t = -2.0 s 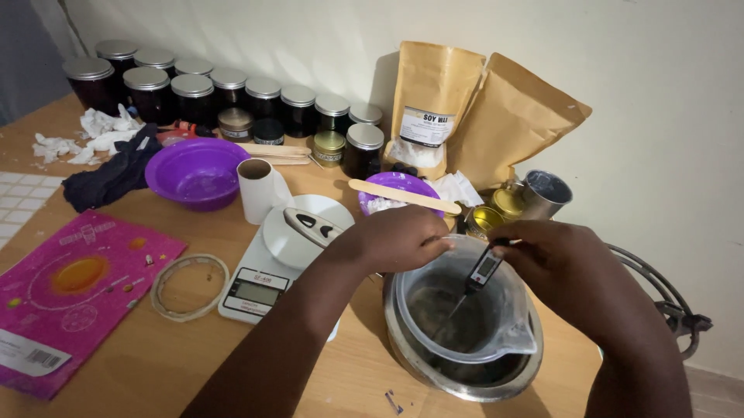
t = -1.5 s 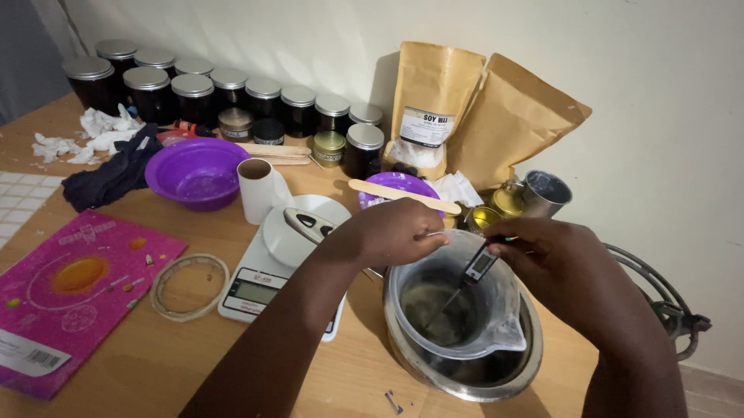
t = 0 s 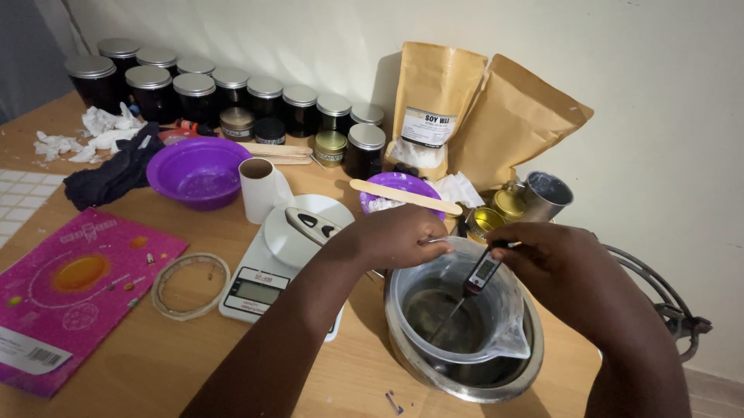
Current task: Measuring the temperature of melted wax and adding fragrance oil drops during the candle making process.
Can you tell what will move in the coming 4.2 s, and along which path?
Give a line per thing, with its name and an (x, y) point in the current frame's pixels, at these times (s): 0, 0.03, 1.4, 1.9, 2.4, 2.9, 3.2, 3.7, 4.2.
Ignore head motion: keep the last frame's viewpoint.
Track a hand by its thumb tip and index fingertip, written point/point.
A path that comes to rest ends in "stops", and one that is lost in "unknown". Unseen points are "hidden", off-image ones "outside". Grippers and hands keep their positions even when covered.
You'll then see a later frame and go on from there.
left hand: (451, 250)/(418, 250) (451, 250)/(418, 251) (449, 241)/(438, 246) (453, 252)/(417, 252) (450, 251)/(416, 249) (451, 251)/(419, 251) (449, 247)/(420, 248) stops

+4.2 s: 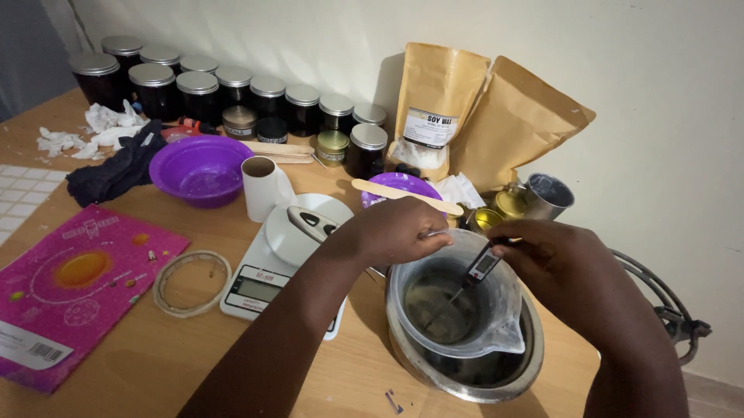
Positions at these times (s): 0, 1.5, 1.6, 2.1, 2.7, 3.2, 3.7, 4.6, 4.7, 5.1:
clear plastic measuring jug: (456, 296) (456, 299) (457, 299) (458, 300) (460, 300) (475, 293) stops
black digital probe thermometer: (484, 265) (482, 270) (483, 270) (484, 270) (486, 270) (519, 249) (630, 183) (604, 189) stops
left hand: (449, 239)/(421, 245) (450, 247)/(425, 251) (451, 246)/(425, 250) (451, 246)/(422, 249) (452, 245)/(429, 251) (463, 233)/(423, 235) (463, 216)/(424, 231) stops
right hand: (495, 253)/(483, 238) (496, 257)/(485, 240) (496, 253)/(484, 242) (498, 256)/(487, 240) (499, 257)/(488, 243) (540, 231)/(535, 220) (701, 188)/(702, 170) (681, 189)/(668, 179) stops

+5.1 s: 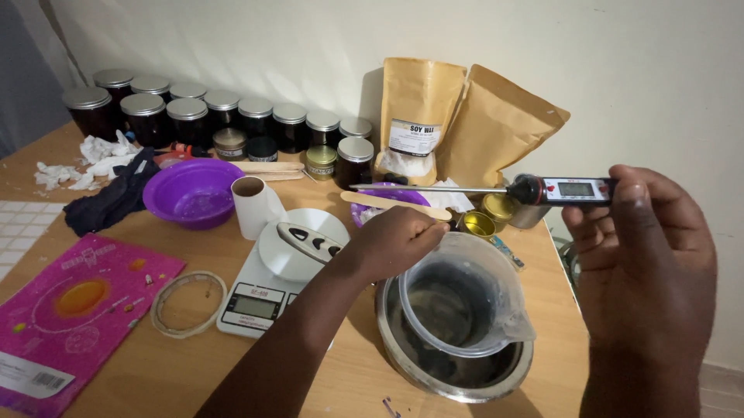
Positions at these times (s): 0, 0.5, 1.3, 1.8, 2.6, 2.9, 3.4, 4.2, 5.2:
clear plastic measuring jug: (463, 296) (466, 286) (455, 291) (464, 287) (473, 293) (526, 291) (629, 273) (684, 254) (672, 258)
black digital probe thermometer: (563, 190) (572, 230) (467, 251) (482, 250) (493, 257) (544, 257) (670, 242) (738, 247) (722, 258)
steel saucepan with long handle: (456, 337) (456, 337) (456, 337) (456, 337) (467, 330) (518, 328) (622, 312) (666, 285) (648, 277)
left hand: (446, 226)/(408, 242) (450, 231)/(407, 240) (443, 232)/(395, 239) (299, 207)/(277, 215) (328, 245)/(328, 259) (384, 236)/(378, 249) (490, 211)/(487, 225) (565, 219)/(562, 230) (561, 227)/(557, 236)
right hand: (630, 186)/(618, 177) (609, 202)/(608, 198) (494, 266)/(499, 293) (506, 270)/(505, 297) (513, 278)/(519, 311) (576, 282)/(561, 281) (694, 259)/(690, 273) outside/(730, 289) (718, 276)/(706, 277)

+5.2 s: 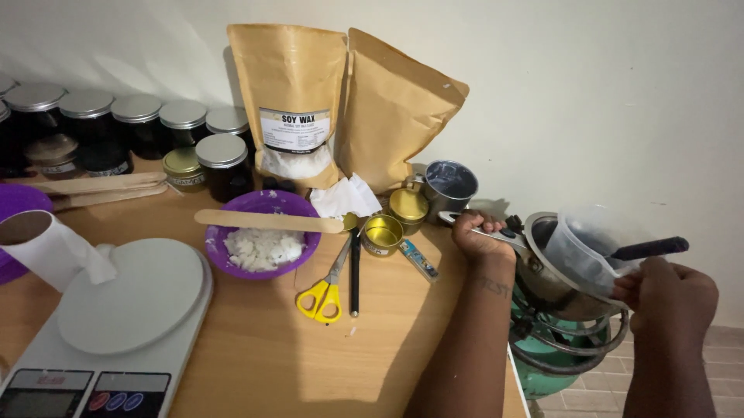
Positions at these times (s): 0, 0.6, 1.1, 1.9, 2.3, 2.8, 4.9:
black digital probe thermometer: (648, 248) (657, 249) (653, 250) (660, 253) (662, 254) (662, 256) hidden
steel saucepan with long handle: (572, 273) (569, 268) (567, 265) (571, 264) (573, 262) (574, 263) (504, 359)
left hand: (479, 221)/(475, 231) (475, 218)/(470, 229) (472, 219)/(470, 228) (477, 220)/(476, 226) (492, 210)/(486, 217) (488, 206)/(490, 217) (241, 332)/(242, 313)
right hand: (643, 271)/(631, 272) (651, 273)/(638, 276) (647, 268)/(635, 274) (656, 277)/(645, 278) stops

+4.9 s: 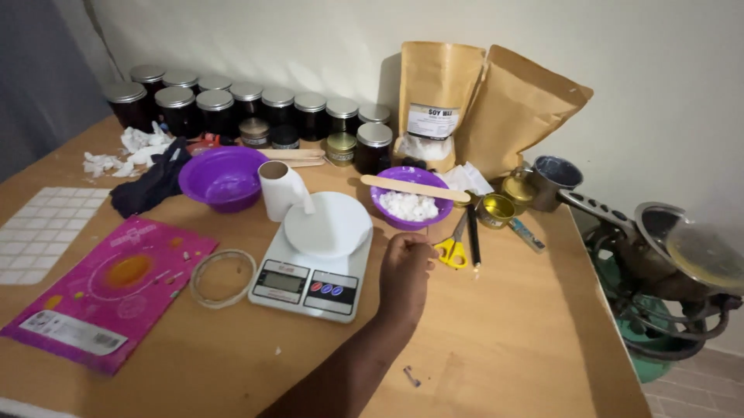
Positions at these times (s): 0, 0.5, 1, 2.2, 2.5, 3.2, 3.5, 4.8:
clear plastic measuring jug: hidden (497, 258) (450, 275) stops
black digital probe thermometer: hidden (515, 224) (452, 241) stops
crumpled white tissue: hidden hidden hidden hidden (122, 137) (148, 110) (200, 94) (124, 133)
left hand: (431, 248)/(426, 239) (400, 228)/(406, 212) (388, 223)/(387, 243) (133, 146)/(145, 147) (137, 149)/(144, 136) (137, 114)/(144, 107) (187, 86)/(195, 85) (120, 142)/(118, 144)

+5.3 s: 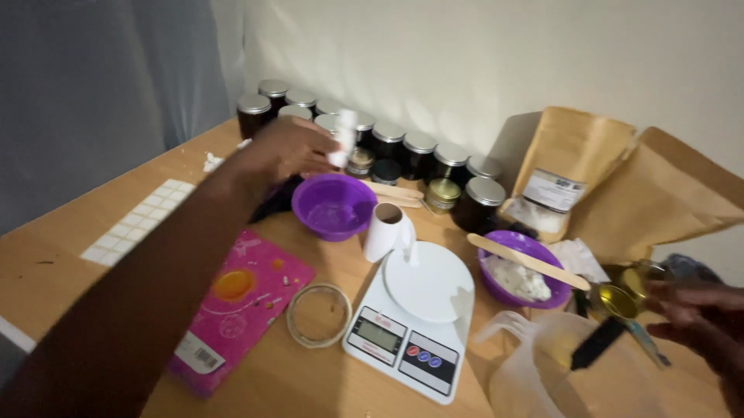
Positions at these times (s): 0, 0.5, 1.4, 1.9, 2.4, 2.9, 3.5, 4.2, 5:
clear plastic measuring jug: (570, 374) (570, 374) (564, 379) (552, 346) (537, 325) (544, 341) (510, 311) (512, 314) (502, 304)
black digital probe thermometer: (596, 344) (596, 344) (594, 345) (572, 302) (549, 280) (570, 294) (527, 272) (527, 276) (519, 263)
crumpled white tissue: (343, 137) outside (604, 363) (563, 368) (533, 393) (576, 369) (511, 410) (664, 413) (487, 406)
left hand: (340, 148)/(337, 143) (743, 374)/(707, 329) (547, 321)/(508, 346) (500, 292)/(478, 330) (474, 286)/(457, 327) (493, 294)/(467, 320) (460, 279)/(445, 310) (462, 286)/(445, 315) (449, 277)/(436, 315)
right hand: (676, 307)/(674, 292) outside/(743, 324) (618, 387)/(609, 351) (575, 367)/(556, 349) (529, 408)/(522, 369) outside/(562, 390) (510, 395)/outside outside outside/(484, 411)

